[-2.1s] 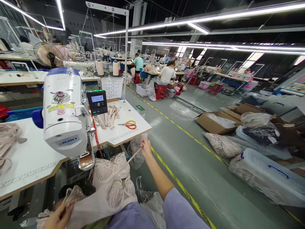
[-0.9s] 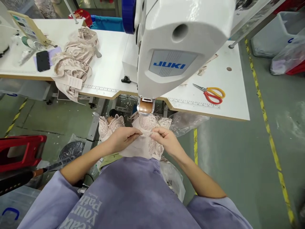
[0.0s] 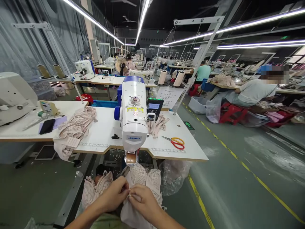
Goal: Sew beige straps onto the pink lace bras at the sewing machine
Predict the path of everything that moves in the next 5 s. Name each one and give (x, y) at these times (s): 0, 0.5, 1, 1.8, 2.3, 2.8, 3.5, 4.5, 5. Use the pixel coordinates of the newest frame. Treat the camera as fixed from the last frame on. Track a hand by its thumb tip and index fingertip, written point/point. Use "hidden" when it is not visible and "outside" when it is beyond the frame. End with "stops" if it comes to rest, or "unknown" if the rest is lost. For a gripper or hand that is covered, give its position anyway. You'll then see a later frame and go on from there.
pink lace bra with straps: (136, 213) (135, 217) (139, 200) (140, 193) (139, 190) (139, 179) (135, 178) (142, 170) (143, 170)
left hand: (127, 191)/(128, 192) (132, 187)/(131, 194) (132, 183)/(133, 185) (134, 180)/(137, 181) (135, 174)/(132, 178) (123, 166)/(131, 162) (125, 166)/(133, 161) (128, 164)/(132, 161) (129, 165)/(133, 157)
right hand: (129, 197)/(129, 201) (133, 198)/(131, 199) (140, 183)/(138, 185) (139, 183)/(138, 188) (139, 173)/(137, 175) (136, 159)/(137, 165) (138, 165)/(139, 156) (140, 156)/(139, 158) unknown

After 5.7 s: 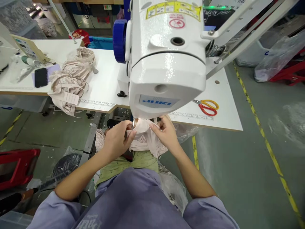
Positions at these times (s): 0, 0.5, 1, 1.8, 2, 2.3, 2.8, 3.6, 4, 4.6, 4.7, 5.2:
pink lace bra with straps: (147, 137) (128, 150) (134, 147) (139, 151) (145, 149) (144, 153) (141, 154) (138, 156) (137, 156) (136, 156) stops
red and yellow scissors: (206, 107) (206, 107) (206, 107) (206, 107) (206, 107) (201, 109) (167, 168) (145, 163) (144, 163) (145, 165) (141, 164) (143, 162)
left hand: (134, 131)/(131, 125) (118, 138)/(121, 140) (121, 139)/(121, 143) (131, 142)/(130, 148) (131, 141)/(129, 147) (133, 142)/(133, 148) (130, 139)/(133, 145) (134, 143)/(131, 151) (132, 143)/(131, 150) (131, 141)/(131, 148) (133, 142)/(134, 147) (131, 141)/(131, 148)
right hand: (151, 123)/(151, 117) (123, 156)/(124, 151) (126, 143)/(126, 142) (132, 147)/(129, 147) (169, 124)/(164, 120) (203, 108)/(202, 105) (167, 167)/(167, 154) (149, 162)/(146, 153) (147, 163)/(145, 152) (150, 167)/(148, 155) (146, 165)/(145, 153) (148, 161)/(145, 153)

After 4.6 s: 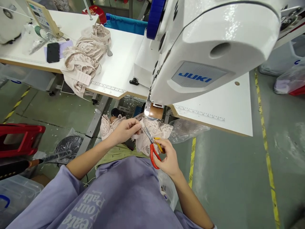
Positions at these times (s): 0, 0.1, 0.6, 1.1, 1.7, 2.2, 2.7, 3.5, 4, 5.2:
pink lace bra with straps: (144, 140) (143, 140) (142, 140) (148, 143) (148, 144) (163, 127) (161, 124) (163, 122) (162, 123) (161, 125)
red and yellow scissors: (153, 148) (151, 146) (152, 145) (203, 115) (212, 104) stops
left hand: (142, 125)/(139, 132) (143, 126)/(142, 132) (141, 125)/(139, 132) (134, 122)/(138, 124) (156, 137)/(147, 139) (152, 120)/(153, 116) (152, 114)/(153, 111) (154, 114)/(155, 110) (152, 117)/(153, 113) (148, 119)/(153, 117)
right hand: (153, 153)/(155, 142) (150, 151)/(152, 139) (153, 147)/(151, 140) (197, 116)/(200, 115) (149, 145)/(146, 134) (166, 108)/(167, 110) (163, 100)/(161, 100) (163, 99)/(161, 100) (162, 98)/(161, 100) (168, 101)/(166, 104)

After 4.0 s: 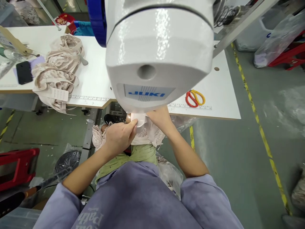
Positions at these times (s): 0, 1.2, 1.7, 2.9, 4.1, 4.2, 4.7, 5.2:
pink lace bra with straps: (147, 131) (146, 133) (145, 149) (129, 158) (134, 165) (134, 167) (135, 165) (136, 154)
left hand: (135, 127)/(136, 122) (132, 130)/(136, 126) (138, 150)/(138, 149) (102, 150)/(102, 155) (136, 147)/(132, 146) (139, 150)/(134, 147) (142, 151)/(131, 157) (141, 149)/(132, 154)
right hand: (142, 105)/(142, 106) (148, 107)/(147, 109) (142, 162)/(138, 164) (166, 158)/(164, 159) (159, 130)/(158, 126) (145, 147)/(147, 148) (144, 141)/(139, 141) (141, 147)/(137, 146)

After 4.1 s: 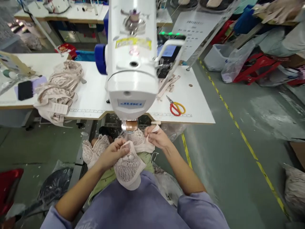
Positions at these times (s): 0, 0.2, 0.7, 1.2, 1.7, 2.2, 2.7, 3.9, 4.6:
pink lace bra with straps: (130, 165) (130, 168) (131, 167) (131, 156) (133, 142) (134, 141) (133, 141) (135, 138) (135, 135)
left hand: (131, 149)/(127, 149) (133, 151)/(130, 150) (136, 153)/(127, 160) (135, 151)/(128, 157) (129, 135)/(133, 131) (130, 133)/(134, 132) (132, 128)/(135, 128) (126, 129)/(129, 132) (125, 132)/(126, 128)
right hand: (149, 134)/(148, 131) (139, 149)/(141, 150) (138, 145)/(134, 146) (135, 149)/(132, 149) (139, 120)/(139, 121) (134, 114)/(133, 113) (134, 113)/(133, 113) (132, 112)/(133, 114) (134, 112)/(136, 114)

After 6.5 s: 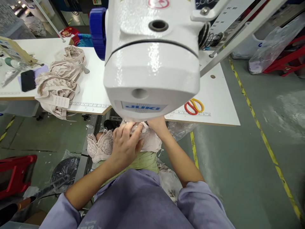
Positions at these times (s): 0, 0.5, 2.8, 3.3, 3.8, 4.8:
pink lace bra with straps: (147, 136) (139, 137) (128, 159) (134, 166) (142, 169) (139, 153)
left hand: (140, 138)/(141, 125) (131, 130)/(126, 122) unknown

